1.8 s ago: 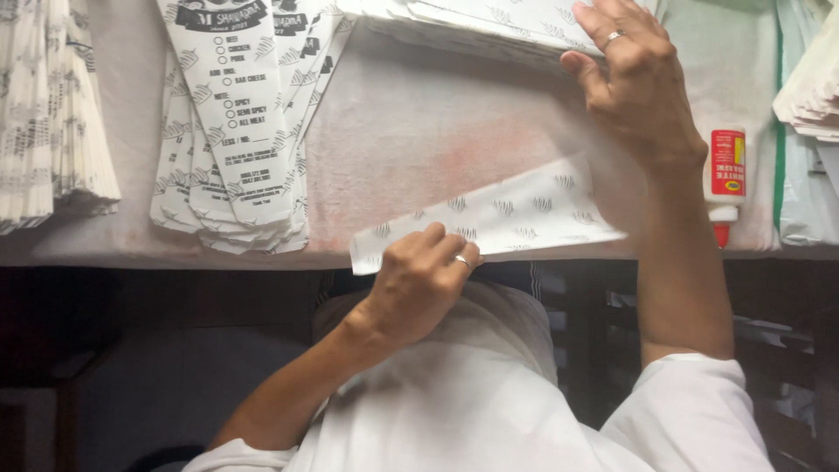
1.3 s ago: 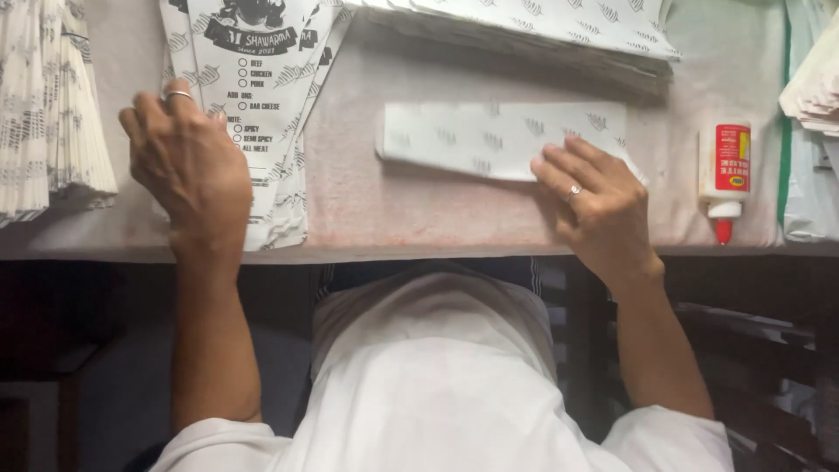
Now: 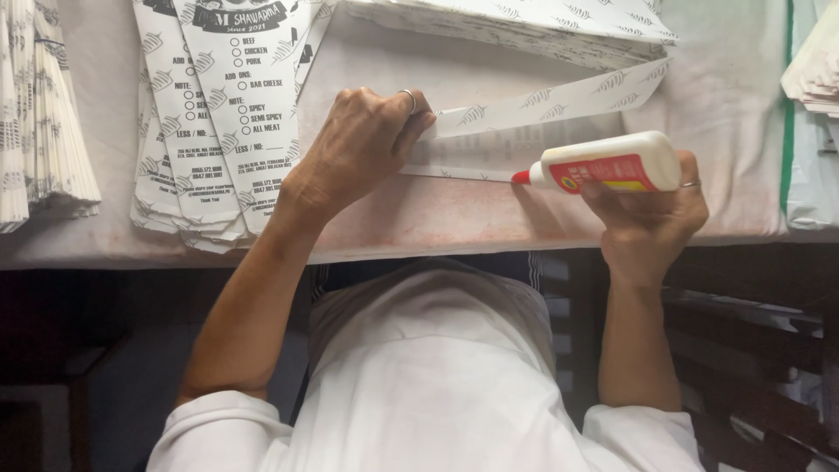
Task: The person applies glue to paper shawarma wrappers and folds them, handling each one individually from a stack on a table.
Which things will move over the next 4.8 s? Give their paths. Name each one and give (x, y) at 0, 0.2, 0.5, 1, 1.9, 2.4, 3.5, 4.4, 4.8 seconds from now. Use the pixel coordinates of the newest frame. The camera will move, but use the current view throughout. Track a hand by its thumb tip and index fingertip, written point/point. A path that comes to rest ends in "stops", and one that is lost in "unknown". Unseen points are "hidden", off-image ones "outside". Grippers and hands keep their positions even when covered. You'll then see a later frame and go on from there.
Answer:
white glue bottle with red cap: (606, 168) (645, 170) (753, 189) (652, 173) (575, 133) (708, 145) (717, 158) stops
printed paper shawarma wrapper: (518, 138) (518, 138) (517, 138) (514, 134) (488, 135) (498, 142) (493, 145) (502, 147) (490, 209)
printed paper shawarma wrapper: (537, 10) (537, 10) (537, 10) (537, 10) (537, 10) (537, 10) (537, 10) (537, 10) outside
left hand: (431, 112)/(409, 129) (429, 113)/(410, 128) (429, 111)/(409, 128) (424, 106)/(414, 116) (434, 119)/(410, 138) (447, 223)/(454, 166) (408, 226)/(414, 158) (494, 197)/(388, 90) (451, 219)/(511, 203)
right hand: (583, 182)/(638, 170) (625, 185)/(702, 154) (734, 189)/(828, 177) (641, 189)/(734, 173) (610, 161)/(641, 138) (720, 145)/(737, 121) (548, 156)/(570, 94) (567, 165)/(619, 88) (536, 34)/outside

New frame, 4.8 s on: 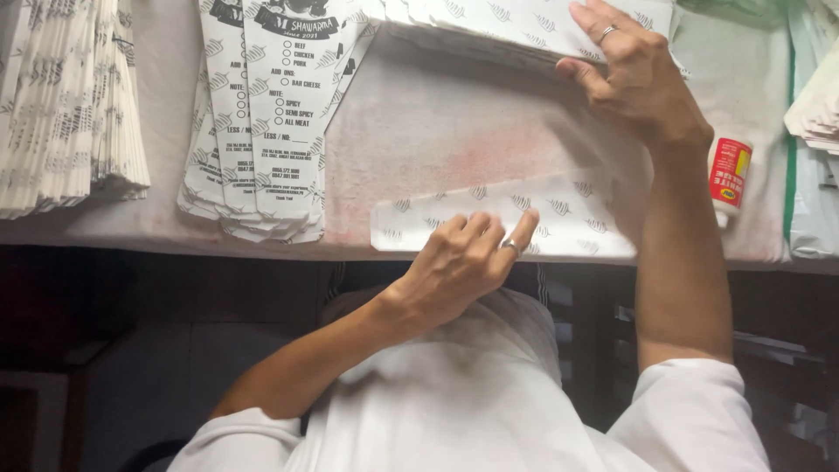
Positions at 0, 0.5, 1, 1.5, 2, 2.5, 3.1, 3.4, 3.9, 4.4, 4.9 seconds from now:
white glue bottle with red cap: (728, 181) (728, 181) (719, 186) (689, 199) (683, 199) (731, 204) (511, 182) (499, 178) (715, 185) stops
printed paper shawarma wrapper: (511, 220) (276, 106) (275, 117) stops
printed paper shawarma wrapper: (544, 21) (523, 169) (528, 169) (533, 166) (537, 165) (540, 167) (526, 152) (520, 150) (523, 169) (526, 165) (523, 172)
left hand: (475, 227)/(533, 214) (243, 100)/(204, 62) (483, 199)/(479, 191) (483, 161)/(466, 177) (481, 160)/(467, 167) (480, 156)/(467, 163) (472, 134)/(461, 149) (471, 149)/(445, 170) (488, 244)/(483, 203) (486, 238)/(491, 201) (470, 240)/(488, 206)
right hand: (562, 65)/(575, 5) (545, 212)/(549, 184) (725, 193)/(748, 172) (681, 209)/(744, 186) (673, 205)/(732, 201) (724, 208)/(777, 224) (514, 194)/(558, 183) (494, 195)/(541, 172) (735, 181)/(765, 157) (575, 261)/(613, 190) (504, 191)/(511, 129)

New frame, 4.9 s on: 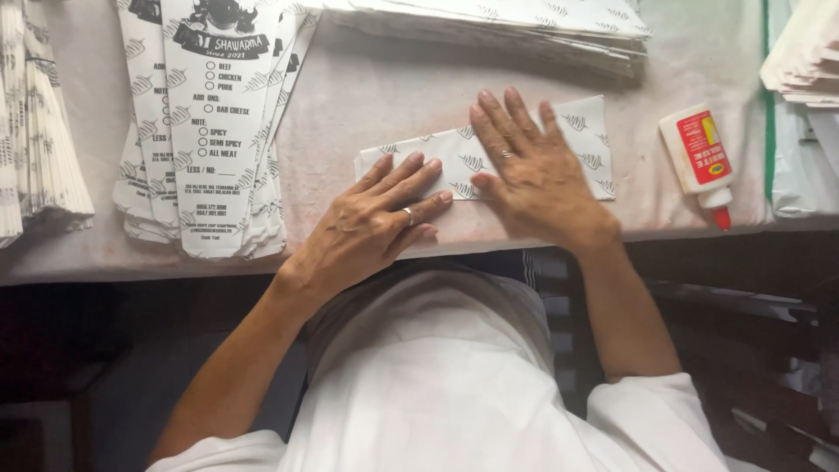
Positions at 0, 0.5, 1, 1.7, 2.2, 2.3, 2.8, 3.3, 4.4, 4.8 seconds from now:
white glue bottle with red cap: (700, 157) (700, 157) (700, 157) (700, 157) (700, 157) (700, 157) (747, 167) (573, 160) (530, 163) (406, 168)
printed paper shawarma wrapper: (488, 155) (486, 158) (486, 158) (429, 165) (213, 120) (221, 113) stops
printed paper shawarma wrapper: (518, 10) (518, 10) (518, 10) outside (477, 147) (477, 147) (481, 143) (487, 138) (487, 122) (477, 114)
left hand: (437, 233)/(453, 195) (485, 204)/(466, 143) (489, 264)/(472, 144) (378, 195)/(369, 169) (205, 132)/(205, 105) (345, 151)/(346, 144) (406, 156)/(405, 183) (413, 139)/(404, 143) (405, 123)/(402, 134) (398, 121)/(397, 133)
right hand: (470, 177)/(473, 108) (510, 203)/(533, 102) (598, 134)/(604, 110) (545, 32)/outside (622, 139)/(627, 122) (707, 140)/(734, 105) (764, 173)/(804, 139) (561, 173)/(605, 151) (527, 174)/(567, 152) (414, 184)/(452, 168)

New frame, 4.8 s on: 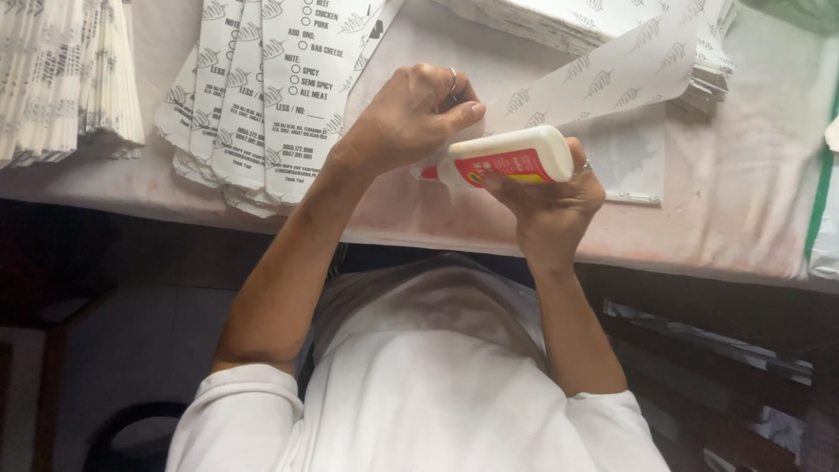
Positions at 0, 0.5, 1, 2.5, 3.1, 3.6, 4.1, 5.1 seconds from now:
white glue bottle with red cap: (505, 159) (776, 189) (789, 191) (789, 191) (789, 191) (789, 191) (830, 194) (708, 208)
printed paper shawarma wrapper: (557, 118) (551, 149) (559, 146) (542, 149) (529, 222) (282, 66) (274, 77) (274, 77)
printed paper shawarma wrapper: (583, 13) (583, 13) (583, 13) (583, 13) outside (550, 147) (549, 149) (560, 149)
left hand: (477, 109)/(469, 122) (498, 223)/(507, 161) (507, 234)/(517, 176) (507, 211)/(428, 97) (510, 230)/(539, 193) (257, 68)/outside (499, 161)/(498, 170) (506, 134)/(485, 142)
right hand: (484, 176)/(526, 167) (779, 176)/(808, 159) (488, 265)/(519, 169) (605, 169)/(653, 100) (621, 64)/outside (683, 179)/(701, 165) (802, 204)/(830, 199) (677, 212)/(742, 202)

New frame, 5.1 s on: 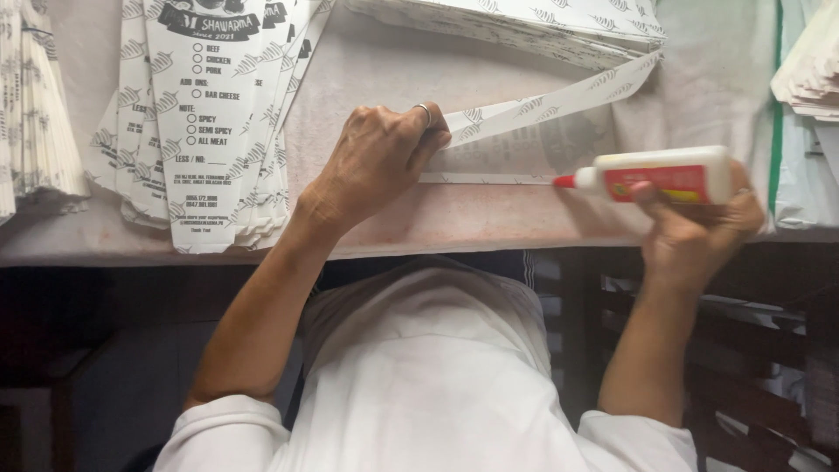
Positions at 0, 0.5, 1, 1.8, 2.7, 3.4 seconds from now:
white glue bottle with red cap: (653, 177) (719, 182) (547, 164) (708, 149) (712, 170) (712, 170)
printed paper shawarma wrapper: (509, 138) (510, 134) (514, 124) (506, 139) (496, 136) (484, 139)
left hand: (445, 132)/(428, 142) (447, 127)/(428, 136) (436, 113)/(433, 122) (451, 191)/(456, 148) (462, 223)/(463, 167) (553, 189)/(537, 122)
right hand: (631, 184)/(691, 165) (697, 178)/(754, 181) (531, 174)/(572, 165) (729, 133)/(768, 127) (573, 194)/(617, 125) (545, 137)/(564, 78)

